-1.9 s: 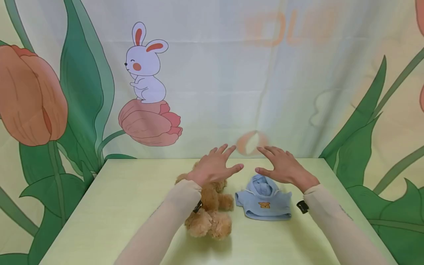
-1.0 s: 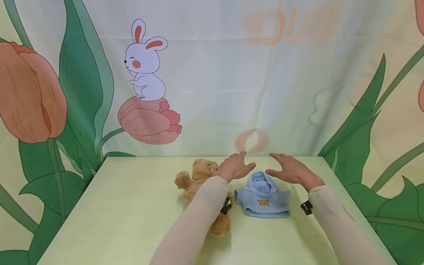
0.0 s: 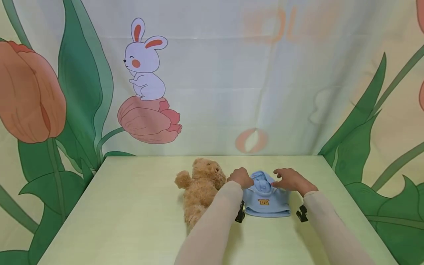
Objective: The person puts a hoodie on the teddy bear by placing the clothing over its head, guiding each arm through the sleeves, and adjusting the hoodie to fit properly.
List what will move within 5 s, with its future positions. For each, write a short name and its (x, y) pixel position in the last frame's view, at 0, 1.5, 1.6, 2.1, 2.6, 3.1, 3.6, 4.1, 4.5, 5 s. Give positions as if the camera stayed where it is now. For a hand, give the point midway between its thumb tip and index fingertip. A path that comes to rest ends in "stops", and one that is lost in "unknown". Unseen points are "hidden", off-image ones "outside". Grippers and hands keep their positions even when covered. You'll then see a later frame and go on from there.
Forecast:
small light blue hoodie: (264, 198) (265, 197) (265, 195) (263, 179) (261, 166) (254, 156) (244, 158) (225, 166) (216, 176) (211, 181)
left hand: (241, 178) (242, 177) (243, 176) (242, 163) (241, 151) (234, 143) (222, 146) (206, 152) (199, 158) (196, 161)
right hand: (262, 174) (264, 179) (264, 177) (264, 164) (264, 153) (260, 145) (251, 146) (234, 152) (226, 160) (222, 165)

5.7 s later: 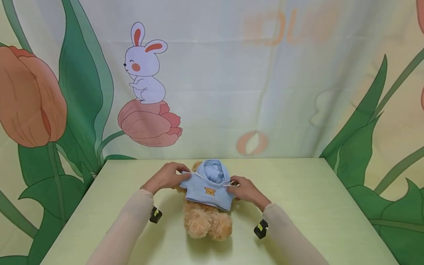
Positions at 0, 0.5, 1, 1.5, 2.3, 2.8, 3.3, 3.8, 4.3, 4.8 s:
brown teddy bear: (205, 208) (205, 207) (208, 206) (229, 205) (229, 205) (229, 205) (228, 205) (229, 205) (230, 206) (230, 201)
small light blue hoodie: (210, 186) (207, 186) (208, 184) (228, 182) (229, 183) (228, 182) (227, 182) (228, 182) (228, 181) (229, 172)
left hand: (189, 170) (184, 173) (183, 173) (201, 173) (212, 185) (214, 184) (211, 187) (211, 186) (213, 180) (214, 168)
right hand: (220, 180) (217, 182) (218, 180) (237, 175) (238, 177) (233, 181) (230, 190) (234, 184) (231, 180) (233, 169)

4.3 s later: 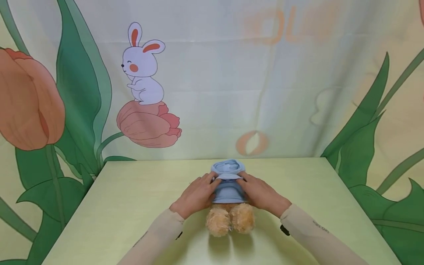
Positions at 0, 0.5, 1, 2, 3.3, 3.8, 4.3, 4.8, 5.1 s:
small light blue hoodie: (228, 183) (229, 173) (231, 162) (234, 147) (231, 153) (233, 158) (232, 160) (230, 161) (228, 162)
left hand: (213, 181) (213, 169) (215, 159) (219, 147) (217, 158) (217, 164) (221, 165) (220, 170) (216, 170)
right hand: (231, 181) (233, 170) (233, 158) (236, 146) (234, 158) (236, 162) (235, 168) (233, 169) (230, 168)

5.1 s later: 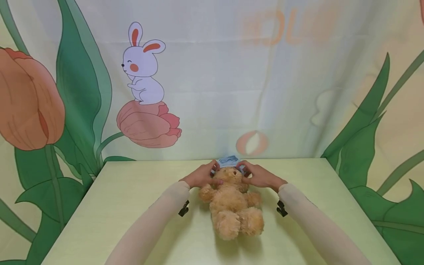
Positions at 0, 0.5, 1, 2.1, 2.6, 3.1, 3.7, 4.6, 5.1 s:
small light blue hoodie: (229, 162) (229, 164) (228, 166) (228, 167) (227, 169) stops
left hand: (217, 170) (216, 171) (216, 171) (214, 176) (217, 176) (214, 177) (208, 175) stops
right hand: (230, 168) (231, 171) (228, 173) (230, 177) stops

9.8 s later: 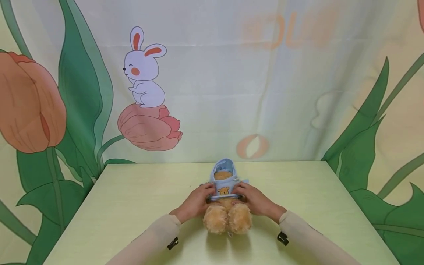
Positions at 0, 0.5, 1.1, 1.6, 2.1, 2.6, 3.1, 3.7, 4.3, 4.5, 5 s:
small light blue hoodie: (224, 185) (225, 186) (224, 189) (226, 194) (225, 194) (225, 195) (225, 192) (221, 190) (220, 183) (220, 182) (224, 170)
left hand: (211, 194) (214, 192) (212, 194) (214, 195) (213, 193) (213, 195) (213, 192) (205, 199) (206, 184) (207, 183) (205, 175)
right hand: (225, 192) (225, 192) (226, 193) (227, 193) (227, 194) (227, 195) (229, 193) (224, 193) (219, 190) (218, 188) (217, 180)

